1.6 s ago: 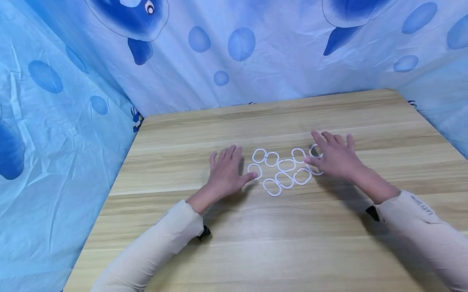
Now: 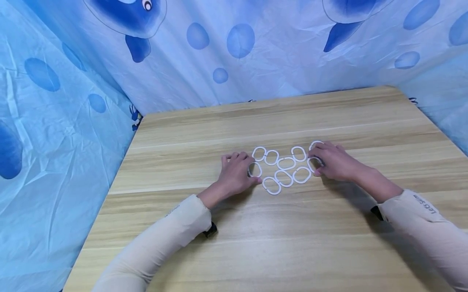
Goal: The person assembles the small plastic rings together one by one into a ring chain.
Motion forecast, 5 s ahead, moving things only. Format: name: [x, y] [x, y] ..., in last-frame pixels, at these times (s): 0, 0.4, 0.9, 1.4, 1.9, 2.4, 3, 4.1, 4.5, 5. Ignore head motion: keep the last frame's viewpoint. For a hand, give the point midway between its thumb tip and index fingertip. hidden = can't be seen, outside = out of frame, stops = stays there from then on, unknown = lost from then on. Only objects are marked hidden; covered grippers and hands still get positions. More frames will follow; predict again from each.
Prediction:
white plastic ring: [254, 170] [255, 169] [255, 172] [253, 170] [252, 168] [252, 157] [257, 155] [257, 150] stops
white plastic ring: [315, 165] [315, 165] [317, 165] [316, 167] [304, 152] [294, 149] [273, 148] [266, 148] [264, 148] [262, 146]
left hand: [255, 172] [256, 172] [255, 174] [253, 172] [251, 165] [250, 157] [253, 152] [251, 146] [249, 146] [247, 145]
right hand: [309, 166] [309, 166] [310, 167] [311, 168] [301, 153] [291, 149] [270, 146] [264, 146] [262, 145] [260, 143]

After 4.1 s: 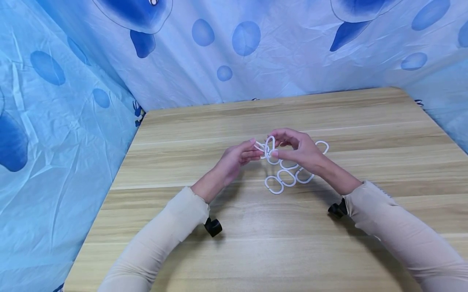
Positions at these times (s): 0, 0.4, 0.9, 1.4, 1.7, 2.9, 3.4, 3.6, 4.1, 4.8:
white plastic ring: [261, 148] [261, 148] [259, 146] [261, 149] [260, 155] [258, 163] stops
white plastic ring: [270, 147] [268, 147] [266, 145] [265, 143] [264, 142] [260, 146] stops
right hand: [268, 144] [265, 143] [264, 142] [262, 141] [261, 140] [265, 143] [294, 141] [298, 141] [313, 145] [316, 148]

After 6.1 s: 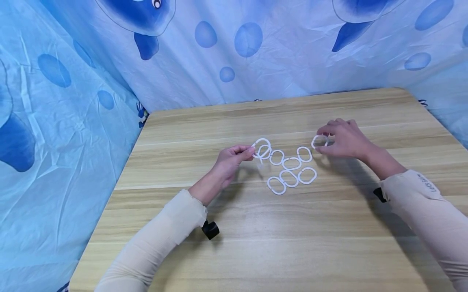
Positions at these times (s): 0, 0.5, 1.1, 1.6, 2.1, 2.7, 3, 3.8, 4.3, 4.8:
white plastic ring: [260, 163] [262, 163] [262, 165] [262, 165] [265, 166] [266, 167] stops
white plastic ring: [261, 148] [262, 149] [263, 150] [265, 152] [267, 153] [267, 157] [267, 157] [264, 160] [264, 163] [269, 159]
white plastic ring: [320, 142] [313, 139] [301, 137] [287, 139] [277, 144] [274, 150] [274, 151] [274, 154] [275, 155] [273, 151]
left hand: [251, 149] [252, 149] [252, 149] [255, 150] [257, 151] [258, 154] stops
right hand: [315, 143] [309, 139] [296, 136] [281, 139] [271, 145] [267, 152] stops

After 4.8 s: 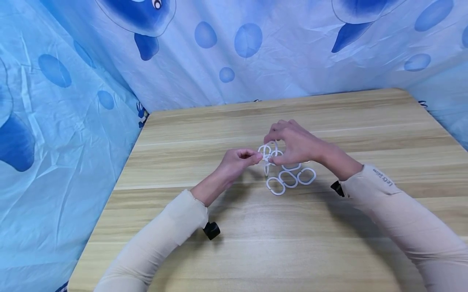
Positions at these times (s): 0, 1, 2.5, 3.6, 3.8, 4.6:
white plastic ring: [271, 151] [266, 144] [259, 147] [260, 147] [261, 148] [261, 152]
white plastic ring: [303, 155] [303, 155] [303, 155] [304, 150] [303, 147] [295, 140]
left hand: [258, 156] [260, 152] [249, 147] stops
right hand: [265, 154] [261, 146] [298, 152] [298, 150] [297, 146] [289, 138]

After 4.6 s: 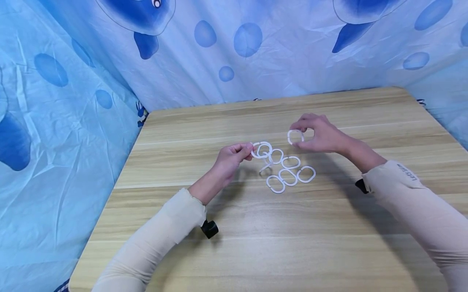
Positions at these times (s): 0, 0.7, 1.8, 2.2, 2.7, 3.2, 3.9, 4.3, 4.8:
white plastic ring: [295, 138] [278, 141] [271, 148] [271, 146] [268, 144] [263, 142] [259, 144] stops
right hand: [289, 137] [272, 141] [264, 150] [264, 147] [260, 145] [261, 142] [285, 146] [294, 158] [301, 168]

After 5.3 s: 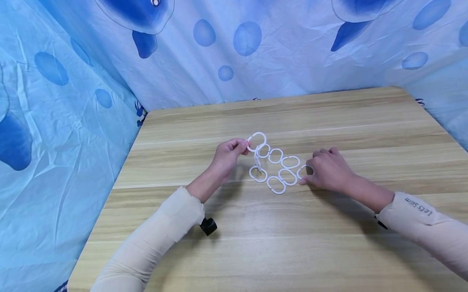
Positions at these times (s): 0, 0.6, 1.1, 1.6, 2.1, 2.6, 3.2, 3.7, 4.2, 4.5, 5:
white plastic ring: [257, 155] [257, 156] [255, 156] [256, 157] [256, 158] [257, 160] [259, 164] [259, 166] stops
white plastic ring: [257, 142] [257, 143] [257, 144] [258, 144] [260, 146] [261, 148] [263, 153] [263, 157] [266, 160] [261, 157] [259, 160]
white plastic ring: [306, 173] [305, 174] [302, 169] [297, 152] [293, 142] [279, 140] [270, 148] [272, 152] [273, 154] [268, 150] [265, 146]
left hand: [245, 144] [246, 145] [245, 145] [246, 146] [248, 146] [249, 147] [253, 149] [254, 153] [260, 157] [254, 153] [256, 152]
right hand: [306, 181] [301, 175] [298, 168] [294, 152] [289, 142] [273, 141] [265, 149] [266, 152] [265, 153] [262, 150] [259, 148]

